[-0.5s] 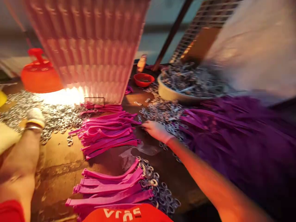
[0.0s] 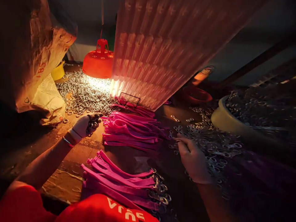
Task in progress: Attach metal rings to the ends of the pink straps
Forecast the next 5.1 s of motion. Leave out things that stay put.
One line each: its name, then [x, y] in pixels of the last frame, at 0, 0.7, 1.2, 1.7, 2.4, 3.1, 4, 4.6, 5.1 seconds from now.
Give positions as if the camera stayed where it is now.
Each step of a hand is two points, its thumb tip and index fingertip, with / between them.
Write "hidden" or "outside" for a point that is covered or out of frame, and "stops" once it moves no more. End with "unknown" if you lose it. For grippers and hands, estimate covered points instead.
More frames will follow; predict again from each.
bunch of metal rings: [93, 125] [104, 187] [105, 165] [95, 151] [99, 155] [117, 192] [127, 181] [123, 173] [128, 181]
pink strap: hidden hidden hidden hidden hidden hidden [137, 153] [130, 144] [146, 166]
small metal connector: [176, 140] [117, 166] [112, 152] [112, 188] [121, 186] [132, 184] [141, 164] [151, 171] [160, 178]
left hand: [97, 117]/[102, 115] [116, 169]/[121, 166] [111, 148]/[114, 149] [95, 137]/[98, 140] [101, 142]/[102, 144] [130, 181]/[126, 188] [141, 169]/[135, 171] [133, 163]/[132, 163] [163, 173]/[160, 166]
right hand: [178, 142]/[174, 139] [111, 167]/[109, 158] [113, 153]/[112, 151] [119, 190]/[115, 184] [110, 183]/[108, 181] [137, 192]/[130, 178] [146, 167]/[141, 168] [151, 148]/[151, 151] [162, 182]/[153, 173]

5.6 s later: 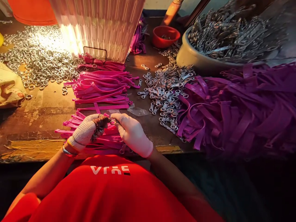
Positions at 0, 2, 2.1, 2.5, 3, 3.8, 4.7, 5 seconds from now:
bunch of metal rings: [98, 130] hidden hidden hidden [68, 113] hidden hidden hidden
pink strap: [95, 112] [101, 124] [101, 124] [101, 124] hidden hidden hidden hidden
small metal connector: hidden hidden [158, 88] [143, 93] [130, 100] [102, 115] [117, 116] [123, 114]
left hand: [110, 116]/[107, 124] [92, 112]/[93, 111] unknown
right hand: [117, 123]/[109, 118] [159, 91]/[164, 89] [158, 91]/[161, 89] [145, 95]/[143, 93] [98, 117]/[95, 115] [101, 117]/[97, 111] [115, 122]/[118, 123] unknown

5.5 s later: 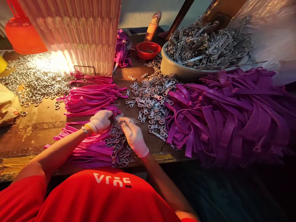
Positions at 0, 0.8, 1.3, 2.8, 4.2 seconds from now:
bunch of metal rings: hidden [94, 135] hidden [87, 129] [84, 145]
pink strap: [86, 123] [97, 138] [92, 142] hidden hidden
small metal connector: [120, 122] [104, 128] [103, 132] hidden hidden
small metal connector: hidden hidden hidden [95, 135] [89, 134]
left hand: [111, 120]/[111, 120] [106, 128]/[99, 136] [102, 135]/[99, 139] [84, 119]/[86, 119] [87, 133]/[88, 140]
right hand: [123, 123]/[118, 121] [107, 130]/[104, 127] [103, 136]/[102, 125] [98, 134]/[96, 131] [92, 134]/[92, 135]

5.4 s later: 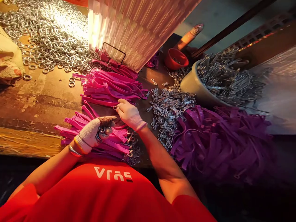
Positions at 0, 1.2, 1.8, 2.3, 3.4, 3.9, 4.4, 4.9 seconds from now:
bunch of metal rings: [102, 132] [113, 136] hidden hidden [114, 134] [95, 127] [99, 130] [110, 138]
pink strap: [102, 102] [119, 132] [110, 121] [115, 126] [109, 117] hidden hidden hidden
small metal connector: [115, 108] [127, 127] [126, 131] [135, 127] hidden hidden hidden hidden
small metal connector: hidden hidden hidden hidden hidden [124, 114] [123, 118] [122, 124]
left hand: [111, 121]/[114, 121] [134, 130]/[122, 133] [129, 136]/[121, 139] [101, 127]/[107, 128] [126, 122]/[129, 125] [101, 115]/[107, 114] [109, 120]/[111, 118] [125, 128]/[121, 128]
right hand: [117, 109]/[115, 109] [130, 129]/[125, 128] [127, 136]/[126, 132] [121, 139]/[126, 136] [160, 110]/[160, 108] [135, 115]/[132, 109] [121, 113]/[118, 112] [122, 124]/[120, 119]

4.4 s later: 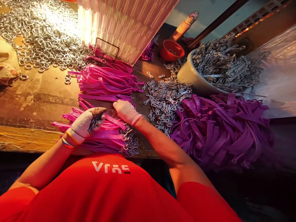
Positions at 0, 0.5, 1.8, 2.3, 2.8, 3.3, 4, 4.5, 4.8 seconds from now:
bunch of metal rings: [95, 123] [105, 130] hidden hidden hidden hidden hidden [110, 123] [110, 129]
pink strap: hidden [106, 102] [103, 97] [103, 97] [103, 110] [100, 112] [108, 114] [107, 109] hidden
small metal connector: [118, 111] [116, 116] [134, 110] [135, 113] [117, 119] [115, 123] [131, 119] hidden hidden
left hand: [104, 113]/[106, 111] [118, 118]/[116, 119] [126, 104]/[123, 106] [124, 102]/[123, 102] [120, 122]/[112, 126] [115, 126]/[109, 131] [90, 110]/[92, 113] [120, 109]/[124, 117] [123, 118]/[124, 121]
right hand: [117, 107]/[115, 107] [116, 116]/[114, 112] [136, 114]/[131, 115] [138, 116]/[133, 110] [120, 123]/[116, 119] [116, 125]/[115, 116] [119, 131]/[124, 127] [160, 112]/[158, 112] [153, 114]/[152, 113]

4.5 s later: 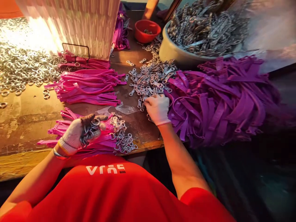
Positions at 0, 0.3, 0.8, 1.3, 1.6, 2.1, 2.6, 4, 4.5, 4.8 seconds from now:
bunch of metal rings: [90, 130] [92, 136] [83, 138] [92, 145] [91, 147] [88, 150] [86, 136] hidden hidden hidden
long metal link plate: hidden [137, 110] [160, 114] [180, 118] stops
pink strap: hidden hidden hidden hidden hidden [89, 109] [90, 103] [87, 123] [84, 125] [87, 126]
small metal connector: hidden hidden hidden [141, 124] [114, 125] [100, 138] [106, 105] hidden [98, 133] hidden
left hand: [96, 114]/[105, 120] [102, 122]/[106, 123] [94, 121]/[89, 129] [105, 129]/[103, 136] [107, 133]/[102, 141] [99, 132]/[96, 139] [97, 123]/[100, 122] [101, 135]/[98, 139] [100, 139]/[97, 144] [99, 140]/[98, 143]
right hand: [145, 102]/[145, 103] [133, 108]/[133, 107] [172, 106]/[174, 99] [139, 115]/[138, 116] [117, 126]/[113, 121] [100, 140]/[103, 143] [109, 106]/[109, 111] [106, 133]/[102, 130] [103, 135]/[99, 127] [102, 140]/[105, 134]

